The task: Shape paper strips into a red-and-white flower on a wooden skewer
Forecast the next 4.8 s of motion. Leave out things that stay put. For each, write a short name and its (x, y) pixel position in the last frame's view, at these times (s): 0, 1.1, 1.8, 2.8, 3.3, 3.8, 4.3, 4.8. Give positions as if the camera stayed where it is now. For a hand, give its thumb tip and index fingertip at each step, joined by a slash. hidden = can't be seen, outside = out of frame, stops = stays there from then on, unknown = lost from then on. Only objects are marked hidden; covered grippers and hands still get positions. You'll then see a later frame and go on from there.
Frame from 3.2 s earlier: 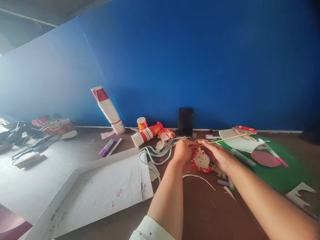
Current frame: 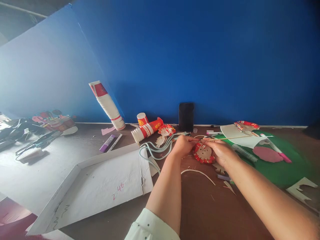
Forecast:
wooden skewer: (240, 137) (234, 135) (235, 132) (209, 154) (211, 151) (207, 152) (204, 152) (202, 151)
red-and-white paper flower: (204, 153) (203, 149) (201, 150) (199, 148) (202, 150) (200, 151) (201, 149) (204, 152)
left hand: (197, 142)/(200, 140) (197, 134)/(196, 141) (198, 144)/(196, 136) (193, 141)/(193, 135) (200, 145)/(200, 140) (198, 141)/(197, 138) (198, 140)/(199, 135) (199, 139)/(200, 137)
right hand: (200, 140)/(203, 138) (201, 138)/(205, 137) (207, 131)/(203, 134) (199, 142)/(201, 138) (200, 141)/(201, 137) (198, 142)/(198, 136) (200, 141)/(198, 136) (201, 141)/(200, 136)

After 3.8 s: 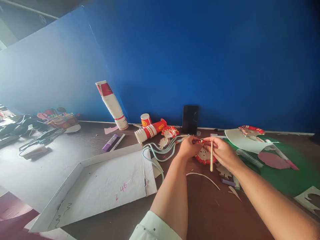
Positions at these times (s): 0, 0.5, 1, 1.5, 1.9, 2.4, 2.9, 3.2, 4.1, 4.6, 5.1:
wooden skewer: (211, 156) (208, 156) (207, 154) (205, 155) (214, 152) (253, 146) (253, 145) (252, 143) (245, 140) (243, 140) (242, 137)
red-and-white paper flower: (204, 154) (206, 153) (209, 156) (209, 156) (208, 157) (211, 158) (211, 158) (211, 159) (211, 159) (210, 162) (211, 163)
left hand: (203, 144)/(201, 141) (202, 143)/(204, 138) (204, 142)/(204, 140) (204, 140)/(204, 138) (205, 139)/(206, 138) (202, 136)/(202, 140) (202, 136)/(202, 142) (203, 137)/(203, 141) (206, 138)/(205, 142) (205, 137)/(204, 143) (206, 138)/(204, 147)
right hand: (203, 145)/(202, 139) (204, 144)/(202, 139) (205, 144)/(205, 139) (205, 144)/(204, 141) (206, 140)/(204, 141) (217, 135)/(212, 133) (216, 137)/(215, 136) (217, 137)/(216, 136) (211, 137)/(209, 138) (206, 141)/(203, 139) (206, 142)/(203, 141)

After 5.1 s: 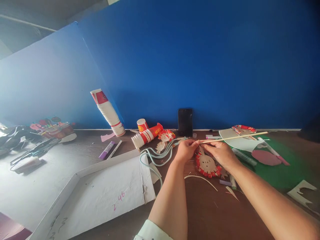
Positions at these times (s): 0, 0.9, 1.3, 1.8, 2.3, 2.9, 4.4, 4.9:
wooden skewer: (234, 137) (232, 135) (229, 134) (230, 134) (235, 138) (231, 136) (226, 132) (227, 133)

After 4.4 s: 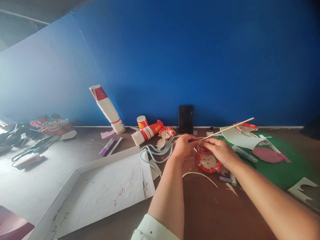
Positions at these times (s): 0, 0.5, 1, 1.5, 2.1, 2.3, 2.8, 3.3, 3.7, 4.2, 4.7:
wooden skewer: (227, 129) (228, 130) (227, 130) (225, 129) (224, 129) (224, 128) (226, 128) (229, 129) (231, 130) (231, 127) (235, 130)
left hand: (201, 142)/(201, 142) (198, 141)/(200, 142) (198, 141)/(200, 143) (200, 142)/(202, 142) (198, 142)/(200, 142) (198, 142)/(201, 141) (199, 143)/(204, 143) (200, 143)/(203, 148) (202, 142)/(206, 143) (202, 142)/(205, 140) (201, 142)/(206, 143)
right hand: (200, 142)/(198, 142) (199, 143)/(197, 143) (200, 143)/(197, 144) (202, 143)/(200, 144) (201, 143)/(198, 144) (201, 142)/(199, 144) (203, 142)/(202, 144) stops

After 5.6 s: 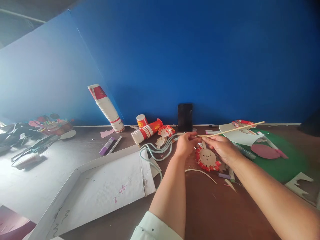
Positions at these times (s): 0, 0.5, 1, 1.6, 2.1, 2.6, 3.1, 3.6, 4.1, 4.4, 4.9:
red-and-white paper flower: (207, 158) (208, 158) (207, 157) (207, 157) (207, 157) (206, 155) (205, 153) (206, 154) (206, 153) stops
left hand: (201, 139)/(199, 135) (201, 138)/(199, 140) (200, 138)/(198, 140) (200, 139)/(199, 140) (201, 140)/(200, 140) (201, 139)/(201, 138) (197, 140)/(200, 141) (199, 140)/(199, 140) (199, 140)/(201, 140) (199, 141)/(200, 142) (200, 140)/(198, 142)

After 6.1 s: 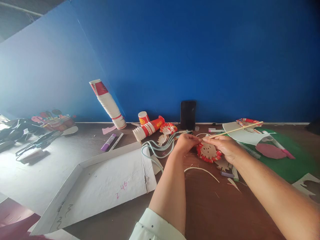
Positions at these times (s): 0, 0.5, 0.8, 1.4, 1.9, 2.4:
wooden skewer: (235, 130) (234, 130) (234, 130) (232, 130) (232, 129) (245, 132)
red-and-white paper flower: (209, 151) (208, 150) (207, 150) (208, 149) (208, 148) (202, 143)
right hand: (202, 139)/(203, 140) (203, 140)/(203, 139) (203, 137)/(201, 139) (203, 138)/(204, 140) (205, 135)/(206, 137) (210, 130)/(206, 129)

